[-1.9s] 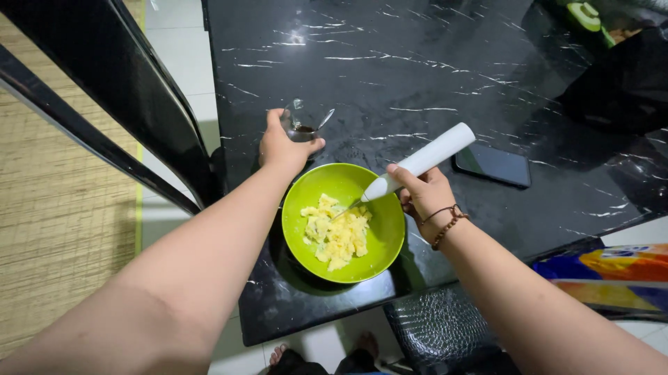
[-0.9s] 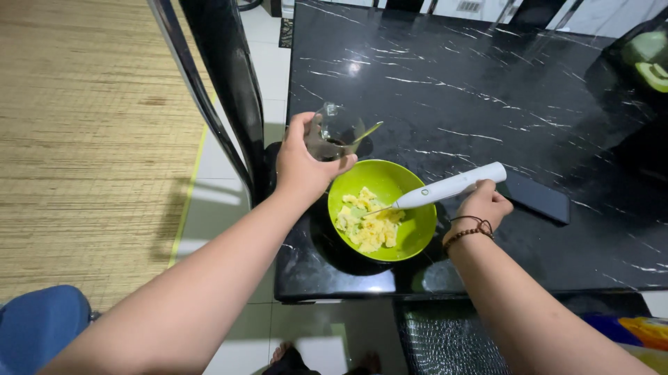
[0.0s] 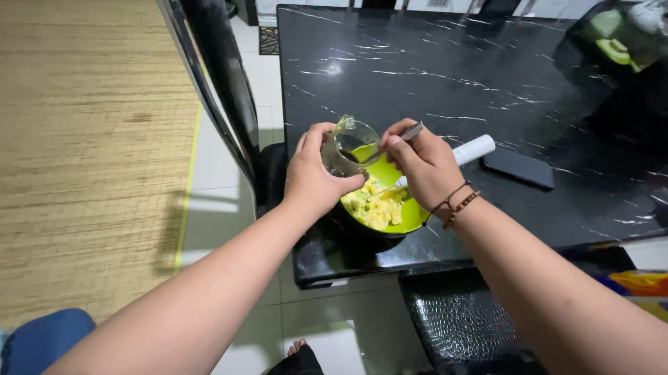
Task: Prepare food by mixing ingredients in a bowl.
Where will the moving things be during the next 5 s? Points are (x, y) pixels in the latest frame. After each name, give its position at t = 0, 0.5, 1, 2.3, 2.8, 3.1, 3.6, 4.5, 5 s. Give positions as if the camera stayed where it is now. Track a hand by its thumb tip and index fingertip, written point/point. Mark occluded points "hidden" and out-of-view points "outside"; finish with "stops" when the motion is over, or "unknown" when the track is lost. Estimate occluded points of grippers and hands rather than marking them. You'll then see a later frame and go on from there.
clear glass mug: (350, 147) (335, 156) (334, 157) (359, 153) (358, 153) (359, 152) (360, 150) stops
metal spoon: (386, 147) (365, 150) (358, 153) (395, 157) (395, 157) (395, 158) (393, 165) (385, 172) (381, 170)
left hand: (363, 179)/(335, 131) (343, 188)/(320, 136) (337, 191)/(327, 137) (343, 184)/(363, 137) (340, 178)/(363, 138) (340, 178)/(366, 139) (341, 179)/(369, 141) (333, 165)/(371, 138) (336, 168)/(377, 140)
right hand: (393, 137)/(386, 142) (369, 154)/(364, 150) (376, 163)/(364, 153) (419, 169)/(403, 156) (421, 170)/(405, 156) (420, 172)/(405, 158) (419, 182)/(408, 163) (415, 192)/(402, 177) (396, 186)/(385, 169)

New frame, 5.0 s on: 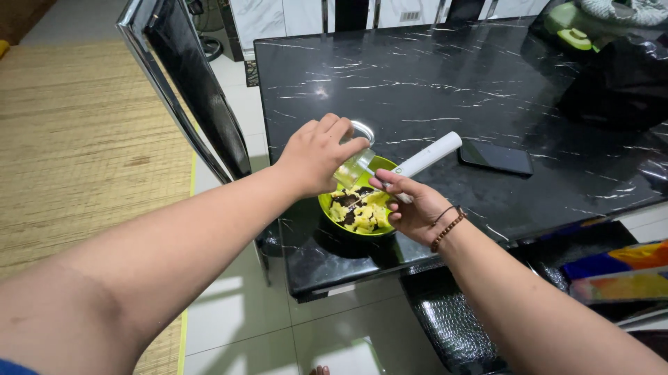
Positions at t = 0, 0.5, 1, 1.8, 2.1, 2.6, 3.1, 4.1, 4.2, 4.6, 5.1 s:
clear glass mug: (354, 156) (354, 152) (344, 150) (318, 138) (315, 143) (313, 147) (317, 153) (283, 158) stops
metal spoon: (374, 174) (376, 174) (399, 168) (321, 141) (315, 139) (322, 130) (333, 132) (287, 144) stops
white handheld electric mixer: (420, 161) (420, 161) (420, 161) (420, 161) (420, 161) (420, 161) (418, 159) (321, 140) (319, 140) stops
lime green bowl: (363, 195) (363, 195) (363, 195) (363, 195) (363, 195) (363, 195) (363, 195) (335, 207) stops
left hand: (330, 177)/(365, 145) (328, 176)/(363, 147) (331, 180)/(348, 136) (331, 165)/(307, 125) (331, 168)/(308, 134) (332, 166)/(302, 142) (334, 173)/(305, 148) (290, 187)/(294, 181) (293, 189)/(295, 180) stops
right hand: (390, 186)/(377, 172) (391, 183)/(384, 176) (432, 180)/(423, 177) (353, 139)/(351, 140) (343, 143)/(345, 140) (477, 150)/(497, 148) (438, 149)/(441, 148) (336, 154)/(341, 144) (331, 153)/(338, 143) (324, 145)/(332, 138) (324, 142)/(336, 137)

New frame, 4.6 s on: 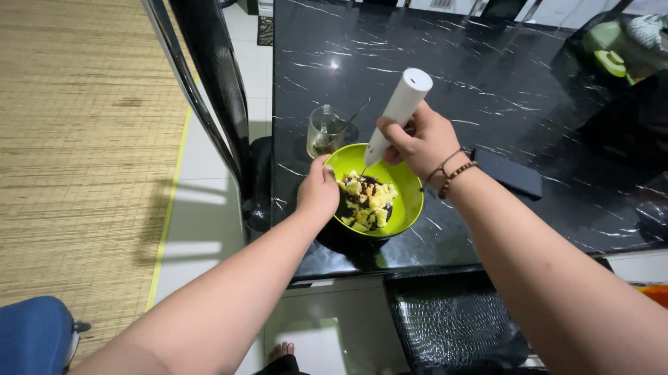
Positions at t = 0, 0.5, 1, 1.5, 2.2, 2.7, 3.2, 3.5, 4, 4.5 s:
white handheld electric mixer: (398, 116) (400, 116) (401, 113) (404, 124) (430, 127) (435, 130) (408, 122) (412, 121) (408, 141) (431, 135)
right hand: (381, 125)/(387, 119) (383, 122)/(393, 118) (381, 126)/(387, 121) (390, 131)/(398, 124) (412, 136)/(419, 129) (416, 144)/(418, 136) (390, 134)/(397, 128) (397, 133)/(404, 127) (395, 155)/(399, 144) (412, 148)/(414, 141)

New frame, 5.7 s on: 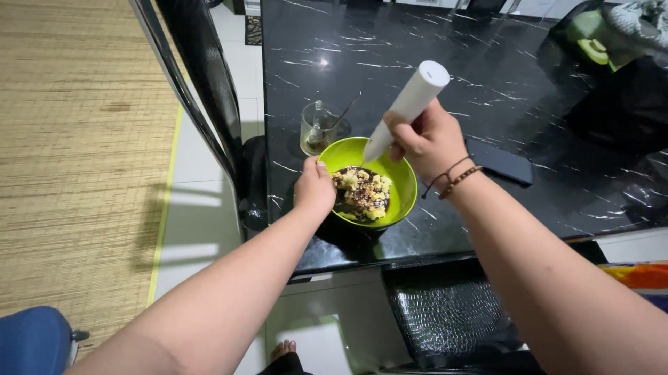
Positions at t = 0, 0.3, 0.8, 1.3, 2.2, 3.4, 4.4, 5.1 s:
white handheld electric mixer: (406, 110) (395, 113) (416, 126) (440, 113) (390, 114) (391, 115) (392, 117) (397, 124)
left hand: (321, 161)/(319, 159) (320, 162)/(320, 158) (321, 162)/(321, 159) (321, 163)/(320, 159) (321, 163)/(321, 160) (320, 162)/(319, 159) (325, 155)/(317, 144) (380, 176)/(371, 150)
right hand: (386, 122)/(393, 116) (377, 125)/(384, 119) (404, 133)/(409, 126) (422, 122)/(428, 114) (375, 120)/(382, 115) (378, 117)/(381, 116) (378, 119)/(385, 118) (384, 127)/(386, 126)

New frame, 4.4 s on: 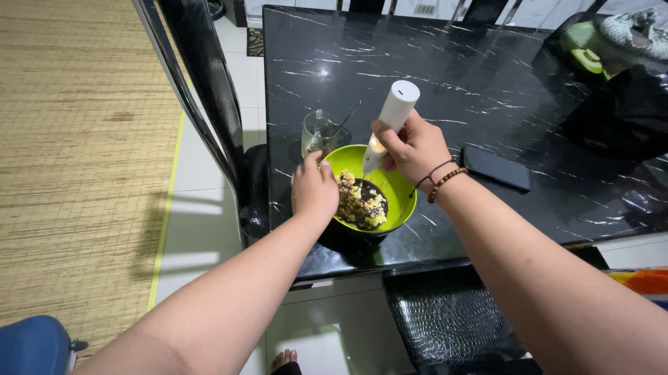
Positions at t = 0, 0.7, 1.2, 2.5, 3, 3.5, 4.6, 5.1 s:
left hand: (325, 163)/(317, 153) (379, 183)/(370, 158) (378, 185)/(367, 163) (377, 185)/(363, 165) (378, 187)/(362, 162) (378, 189)/(363, 162) (377, 189)/(358, 151) (375, 189)/(357, 151)
right hand: (375, 128)/(382, 126) (381, 136)/(384, 134) (383, 135)/(386, 136) (386, 136)/(386, 136) (388, 131)/(389, 131) (387, 130)/(390, 131) (387, 129)/(391, 130) (390, 125)/(394, 127)

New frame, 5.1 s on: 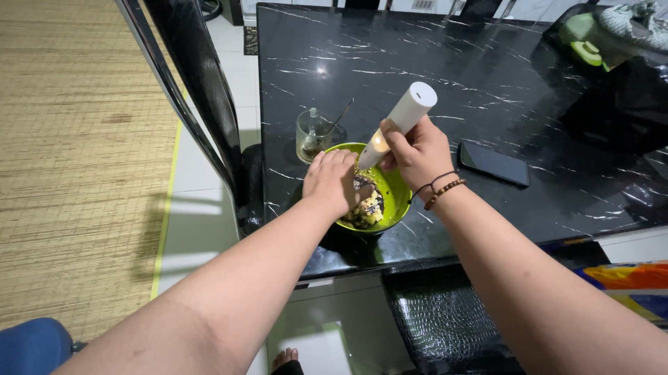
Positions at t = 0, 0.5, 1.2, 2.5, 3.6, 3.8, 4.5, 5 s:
white handheld electric mixer: (397, 125) (398, 123) (412, 114) (390, 121) (377, 120) (386, 121) (392, 125) (397, 123)
left hand: (371, 189)/(353, 151) (372, 188)/(353, 149) (371, 189)/(352, 149) (278, 113)/(330, 120) (288, 143)/(300, 144) (301, 152)/(305, 155) (305, 165)/(306, 165) (305, 161)/(304, 160)
right hand: (385, 125)/(389, 127) (385, 122)/(389, 125) (398, 111)/(403, 114) (382, 119)/(386, 119) (366, 123)/(369, 121) (377, 121)/(380, 121) (381, 128)/(383, 128) (387, 128)/(385, 125)

